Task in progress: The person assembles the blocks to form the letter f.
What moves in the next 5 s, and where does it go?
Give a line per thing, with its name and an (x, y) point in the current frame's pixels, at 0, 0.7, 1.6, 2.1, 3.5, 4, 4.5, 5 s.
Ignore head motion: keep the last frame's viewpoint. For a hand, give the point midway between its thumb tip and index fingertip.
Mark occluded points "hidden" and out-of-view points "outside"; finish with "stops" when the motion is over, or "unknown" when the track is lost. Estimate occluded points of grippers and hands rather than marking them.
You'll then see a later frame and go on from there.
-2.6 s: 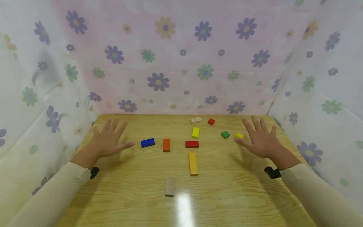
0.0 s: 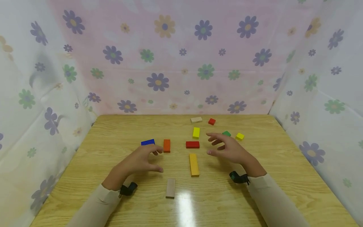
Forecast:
plain wooden rectangular block: (171, 188) (171, 188) (171, 188) (171, 188) (172, 187) (175, 186) (179, 188) (180, 188)
left hand: (167, 161) (174, 177) (173, 188) (171, 190) (172, 190) (175, 189) (180, 191) (181, 192)
right hand: (210, 143) (202, 157) (200, 161) (199, 163) (199, 165) (198, 164) (196, 164) (192, 166)

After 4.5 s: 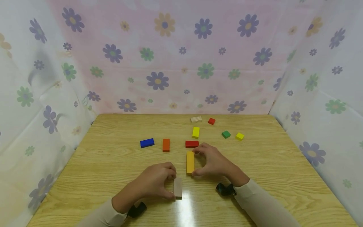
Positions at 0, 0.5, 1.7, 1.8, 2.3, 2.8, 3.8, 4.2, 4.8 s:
long golden-yellow block: (190, 163) (187, 165) (184, 166) stops
right hand: (195, 164) (192, 165) (189, 167) stops

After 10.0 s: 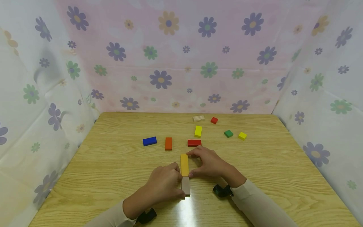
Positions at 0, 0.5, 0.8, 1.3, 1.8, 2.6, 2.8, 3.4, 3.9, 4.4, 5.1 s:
right hand: (190, 165) (190, 165) (190, 165) (190, 165) (194, 158) (194, 137) (196, 137) (199, 140) (200, 142) (200, 144) (198, 145)

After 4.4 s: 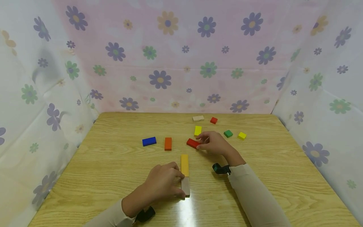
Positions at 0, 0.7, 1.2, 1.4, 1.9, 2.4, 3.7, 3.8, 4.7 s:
red rectangular block: (193, 144) (193, 145) (193, 146) (193, 147) (193, 146) (192, 146) (186, 147) stops
right hand: (199, 144) (198, 146) (197, 146) (197, 147) (198, 147) (197, 146) (191, 148) stops

